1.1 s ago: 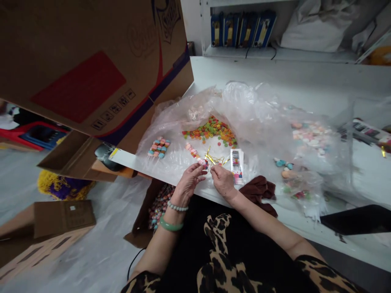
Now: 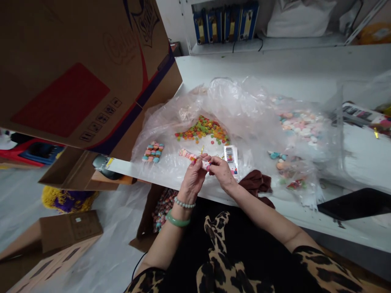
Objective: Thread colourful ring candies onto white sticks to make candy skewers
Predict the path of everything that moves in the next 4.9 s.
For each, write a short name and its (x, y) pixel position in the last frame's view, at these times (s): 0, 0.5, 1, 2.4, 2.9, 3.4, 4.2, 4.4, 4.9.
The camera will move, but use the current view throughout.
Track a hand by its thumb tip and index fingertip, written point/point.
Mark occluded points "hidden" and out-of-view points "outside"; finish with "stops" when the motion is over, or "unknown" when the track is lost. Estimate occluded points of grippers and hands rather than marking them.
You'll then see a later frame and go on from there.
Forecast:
wrapped pink candy skewer: (192, 157) (187, 157) (187, 158) (186, 159) (198, 159) (180, 161) (194, 159) (192, 162) (196, 208)
left hand: (202, 158)/(205, 156) (194, 155)/(196, 154) (205, 162)/(206, 166) (201, 166)/(204, 161) (196, 173)/(197, 178) (179, 169)/(179, 174) (191, 169)/(192, 176) (190, 169)/(191, 176) (184, 197)/(185, 198)
right hand: (208, 167)/(207, 166) (208, 164)/(208, 170) (204, 170)/(203, 174) (200, 168)/(201, 173) (192, 168)/(194, 166) (206, 150)/(206, 151) (194, 171)/(194, 173) (192, 175)/(194, 172) unknown

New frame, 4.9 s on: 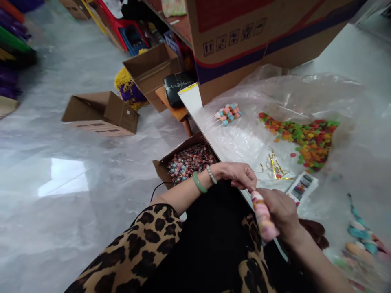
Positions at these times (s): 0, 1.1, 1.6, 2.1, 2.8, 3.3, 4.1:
wrapped pink candy skewer: (263, 215) (237, 182) hidden hidden hidden hidden hidden
printed clear candy wrapper: hidden hidden (297, 192) (310, 189) (255, 159) (217, 123) (254, 157)
brown cloth: (314, 234) (314, 234) (314, 234) (314, 234) (294, 238) (317, 232) (317, 232)
left hand: (256, 193)/(250, 192) (235, 183)/(230, 182) (262, 182)/(259, 182) (313, 205)/(301, 199) (258, 151)/(252, 157) (216, 122)/(216, 127) (253, 167)/(252, 172)

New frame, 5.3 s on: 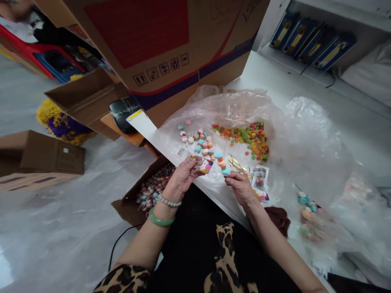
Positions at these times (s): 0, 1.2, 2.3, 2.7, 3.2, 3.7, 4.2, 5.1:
blue and orange candy skewer: (222, 164) (231, 161) (220, 168) (221, 168) (217, 170) (231, 178) (272, 209) (298, 219)
printed clear candy wrapper: (197, 163) hidden (207, 170) (211, 173) (209, 174) (218, 176) (257, 200) (247, 206)
brown cloth: (277, 220) (277, 220) (277, 220) (277, 220) (277, 220) (277, 220) (272, 231) (278, 227)
left hand: (198, 159)/(199, 160) (209, 139)/(210, 142) (214, 157)/(213, 155) (217, 163)/(216, 158) (217, 159)/(214, 160) (225, 162)/(223, 161) (262, 222)/(267, 224) (251, 188)/(252, 185)
right hand: (226, 180)/(227, 177) (235, 171)/(238, 175) (232, 182)/(228, 184) (232, 182)/(228, 183) (227, 183)/(225, 186) (241, 192)/(240, 193) (271, 222)/(270, 218) (277, 226)/(266, 217)

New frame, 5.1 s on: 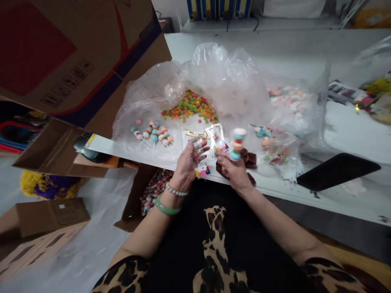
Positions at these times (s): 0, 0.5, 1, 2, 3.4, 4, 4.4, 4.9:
blue and orange candy skewer: (237, 144) (202, 150) (211, 149) hidden (188, 161) stops
printed clear candy wrapper: (200, 159) (193, 165) (198, 165) (176, 154) (185, 160) (181, 158) (179, 160) (182, 159)
left hand: (193, 141)/(199, 140) (200, 164)/(199, 165) (194, 157)/(196, 159) (172, 153)/(174, 155) (186, 158)/(190, 158) (185, 159)/(187, 158) (179, 157)/(182, 159) (186, 159)/(188, 160)
right hand: (219, 158)/(218, 158) (202, 166)/(207, 168) (204, 168)/(212, 166) unknown

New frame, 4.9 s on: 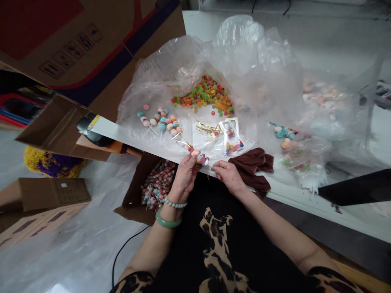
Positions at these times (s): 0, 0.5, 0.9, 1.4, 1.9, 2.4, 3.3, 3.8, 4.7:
blue and orange candy skewer: (197, 155) (196, 159) (199, 157) (194, 150) (195, 152) (187, 146) (200, 161) (195, 143) (185, 138)
printed clear candy wrapper: (193, 153) (191, 156) (197, 156) (194, 151) (195, 152) (187, 146) (200, 161) (195, 143) (185, 138)
left hand: (197, 153)/(199, 155) (194, 153)/(193, 154) (203, 155)/(201, 154) (204, 157)/(200, 153) (212, 163)/(211, 162) (204, 156)/(208, 153) (214, 170)/(217, 169) (192, 158)/(192, 162) (186, 151)/(189, 157)
right hand: (213, 168)/(213, 172) (207, 170)/(209, 170) (209, 163)/(212, 173) (212, 167)/(211, 172) (214, 166)/(208, 165) (205, 163)/(206, 167) (214, 166)/(214, 169) (202, 135)/(203, 139) (214, 125)/(213, 127)

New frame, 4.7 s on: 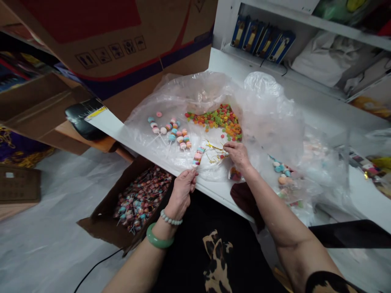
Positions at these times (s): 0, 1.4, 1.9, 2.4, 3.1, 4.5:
blue and orange candy skewer: (199, 156) (238, 183) (218, 199) (199, 214) (118, 216) hidden
pink and teal candy skewer: (186, 139) (186, 139) (186, 139) (186, 139) (186, 139) (203, 171)
printed clear candy wrapper: (199, 156) (238, 183) (218, 199) (199, 214) (118, 216) hidden
gold twist tie: (218, 149) (224, 191) (213, 192) (202, 194) hidden hidden
left hand: (198, 169)/(197, 175) (220, 192)/(218, 198) (204, 192)/(206, 198) (208, 194)/(210, 203) (151, 196)/(153, 186) (204, 162)/(201, 164)
right hand: (224, 148)/(222, 149) (213, 196)/(208, 180) (215, 194)/(212, 200) (207, 192)/(206, 195) (195, 155)/(193, 154) (215, 182)/(212, 187)

